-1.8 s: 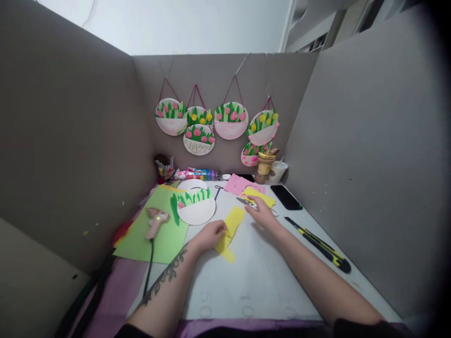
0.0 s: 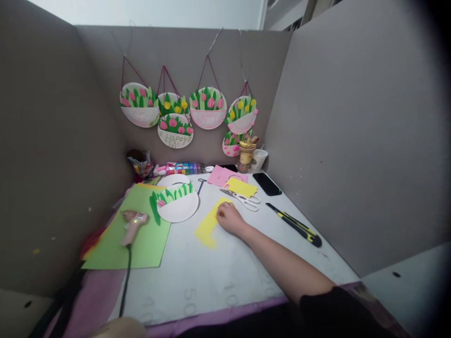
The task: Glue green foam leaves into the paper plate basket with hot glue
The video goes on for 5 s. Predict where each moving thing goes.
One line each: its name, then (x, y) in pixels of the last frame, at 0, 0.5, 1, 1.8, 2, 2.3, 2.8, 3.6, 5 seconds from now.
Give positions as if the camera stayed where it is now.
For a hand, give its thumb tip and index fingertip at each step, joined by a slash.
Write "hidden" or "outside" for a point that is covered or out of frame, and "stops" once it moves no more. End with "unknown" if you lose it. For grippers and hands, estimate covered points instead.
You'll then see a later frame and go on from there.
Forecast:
yellow foam strip: (211, 223) (213, 220) (225, 219) (225, 220) (225, 221) (220, 224) (225, 220) (226, 217) (224, 217)
blue pencil: (200, 188) (200, 188) (200, 188) (215, 178) (220, 175) (243, 201) (220, 232) (225, 231) (217, 241)

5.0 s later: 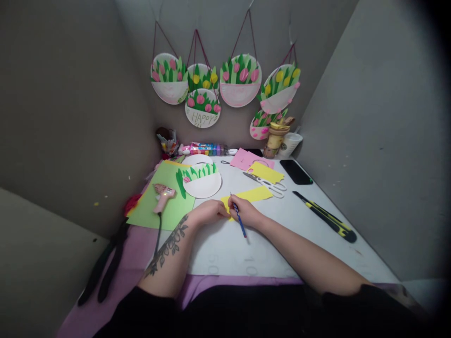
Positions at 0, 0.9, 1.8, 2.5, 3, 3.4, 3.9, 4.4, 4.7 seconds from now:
blue pencil: (239, 218) (260, 206) (255, 209) stops
left hand: (225, 217)/(227, 220) (228, 225)/(231, 226) stops
right hand: (232, 210)/(231, 207) (240, 208)/(240, 208) (238, 211)/(240, 212) (238, 211)/(240, 213) stops

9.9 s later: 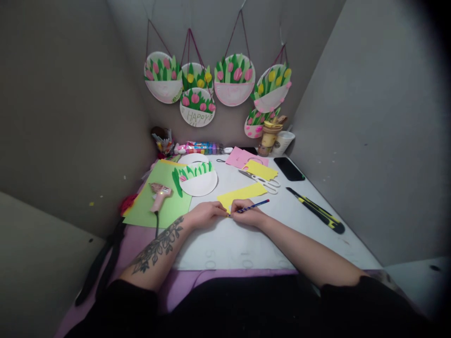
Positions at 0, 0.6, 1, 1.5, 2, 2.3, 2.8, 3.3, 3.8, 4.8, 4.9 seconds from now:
left hand: (220, 216)/(230, 217) (219, 216)/(229, 217) (219, 214)/(229, 215) (218, 212)/(228, 216) (220, 213)/(229, 216) (219, 213)/(229, 216) (219, 213)/(228, 216) (219, 213)/(228, 216) (217, 211)/(227, 215) (217, 210)/(223, 208) (217, 210)/(223, 208)

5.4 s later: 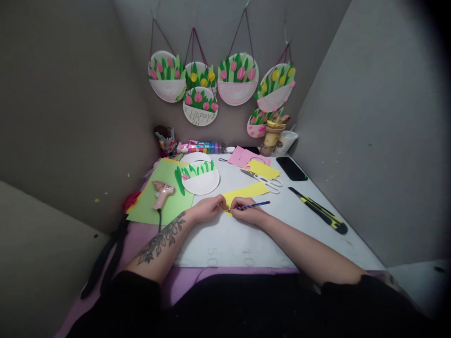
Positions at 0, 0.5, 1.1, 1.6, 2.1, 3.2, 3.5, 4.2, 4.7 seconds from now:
blue pencil: (250, 207) (251, 205) (249, 213) (245, 210) (255, 197) (241, 195) stops
left hand: (219, 209)/(225, 207) (219, 209)/(225, 207) (218, 209)/(225, 207) (230, 226)/(228, 219) stops
right hand: (233, 211)/(233, 212) (233, 211)/(233, 213) (233, 201)/(233, 208) (232, 201)/(233, 208) (239, 191)/(231, 197) (229, 205)/(229, 207) stops

